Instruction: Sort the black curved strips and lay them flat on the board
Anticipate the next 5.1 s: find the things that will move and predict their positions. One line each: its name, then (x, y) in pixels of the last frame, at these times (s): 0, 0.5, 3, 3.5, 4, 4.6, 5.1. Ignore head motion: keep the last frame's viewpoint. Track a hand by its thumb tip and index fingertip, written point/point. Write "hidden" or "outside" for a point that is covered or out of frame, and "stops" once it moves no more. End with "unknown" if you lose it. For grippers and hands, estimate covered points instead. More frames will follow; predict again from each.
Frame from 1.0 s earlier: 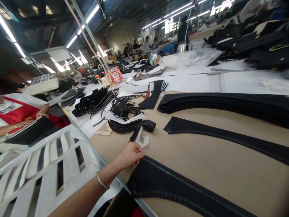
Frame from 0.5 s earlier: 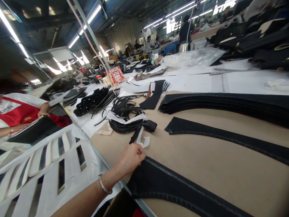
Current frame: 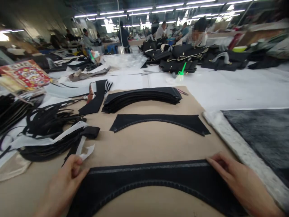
black curved fabric strip: (149, 174) (161, 174) (142, 167) (144, 186) (147, 187) (145, 186) (144, 184)
left hand: (88, 166)/(83, 164) (133, 173)/(152, 163) (91, 172)/(97, 167) (92, 181)/(95, 179) (88, 186)/(95, 181) (89, 180)/(95, 182) (89, 190)/(95, 184)

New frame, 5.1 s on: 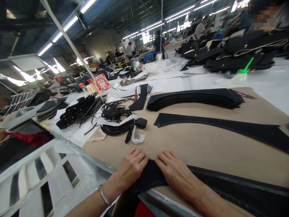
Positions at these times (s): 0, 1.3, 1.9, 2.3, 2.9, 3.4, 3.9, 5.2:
black curved fabric strip: (194, 177) (197, 175) (198, 175) (196, 174) (202, 174) (207, 176) (209, 176) (220, 176)
left hand: (146, 162)/(149, 160) (147, 166)/(160, 159) (155, 166)/(169, 161) (163, 167)/(180, 163) (173, 168)/(193, 166) (187, 172)/(205, 169) (193, 173)/(217, 171) (230, 178)/(257, 176)
right hand: (159, 166)/(157, 167) (175, 167)/(175, 168) (190, 170)/(189, 172) (199, 172)/(199, 175) (218, 175)/(218, 177) (229, 179)/(223, 176) (252, 183)/(241, 179) outside

